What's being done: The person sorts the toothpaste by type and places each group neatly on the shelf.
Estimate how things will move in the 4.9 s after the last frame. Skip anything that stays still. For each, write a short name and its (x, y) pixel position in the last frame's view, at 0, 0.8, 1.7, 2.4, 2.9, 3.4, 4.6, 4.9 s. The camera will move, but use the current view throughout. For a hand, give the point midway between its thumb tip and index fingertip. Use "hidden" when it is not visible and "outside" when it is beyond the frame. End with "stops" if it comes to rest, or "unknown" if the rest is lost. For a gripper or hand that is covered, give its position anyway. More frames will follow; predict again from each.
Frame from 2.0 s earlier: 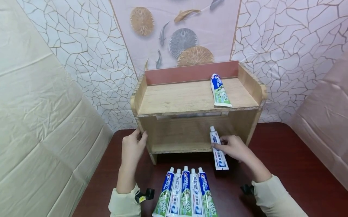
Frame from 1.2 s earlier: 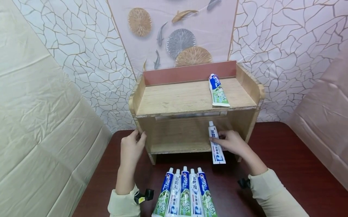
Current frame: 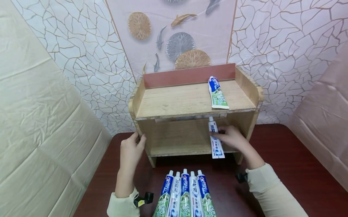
right hand: (216, 135) (216, 130) (212, 126) stops

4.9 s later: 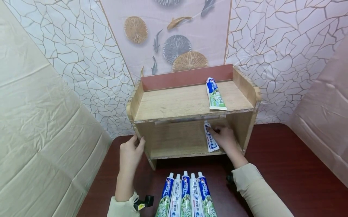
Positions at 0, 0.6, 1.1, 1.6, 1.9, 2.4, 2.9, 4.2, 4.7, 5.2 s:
right hand: (212, 130) (214, 131) (215, 131) (215, 131) (216, 132) (217, 134) (218, 137) (215, 186) (213, 191) (211, 192)

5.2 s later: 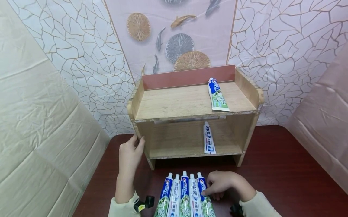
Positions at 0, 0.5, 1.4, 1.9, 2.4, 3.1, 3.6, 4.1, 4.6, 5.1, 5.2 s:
blue and green toothpaste tube: (205, 198) (205, 198) (205, 198) (205, 197) (205, 198) (209, 194) (209, 191) (208, 190) (207, 189) stops
right hand: (211, 193) (208, 193) (207, 193) (207, 194) (206, 193) (209, 187) (209, 184) (208, 183) (208, 183) stops

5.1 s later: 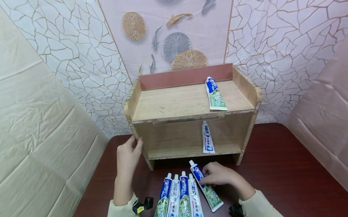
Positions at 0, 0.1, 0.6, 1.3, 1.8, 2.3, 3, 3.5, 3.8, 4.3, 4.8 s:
blue and green toothpaste tube: (206, 187) (205, 187) (204, 184) (204, 184) (203, 183) (203, 180) (203, 177) (203, 176) (203, 173) (202, 170) (203, 167)
right hand: (206, 180) (206, 180) (206, 178) (206, 178) (204, 177) (203, 175) (203, 171) (203, 170) (203, 168) (203, 164) (204, 162)

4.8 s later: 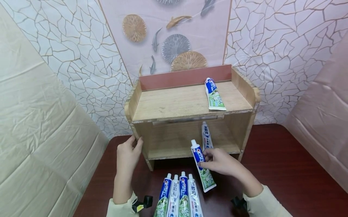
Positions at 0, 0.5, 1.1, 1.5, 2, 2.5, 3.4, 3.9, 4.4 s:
blue and green toothpaste tube: (203, 167) (203, 165) (202, 161) (202, 157) (202, 153) (203, 148) (204, 147) (203, 145) (201, 137)
right hand: (204, 162) (203, 160) (202, 156) (203, 152) (203, 148) (203, 143) (204, 142) (204, 141) (202, 132)

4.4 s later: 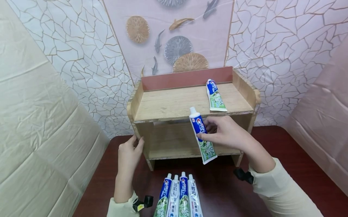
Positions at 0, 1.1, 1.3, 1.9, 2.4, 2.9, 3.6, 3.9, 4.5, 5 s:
blue and green toothpaste tube: (202, 137) (199, 121) (198, 116) (194, 95) (191, 91) (193, 92) (194, 98) stops
right hand: (203, 133) (200, 119) (199, 113) (194, 92) (192, 87) (194, 88) (196, 95) (195, 93) (194, 88) (192, 88)

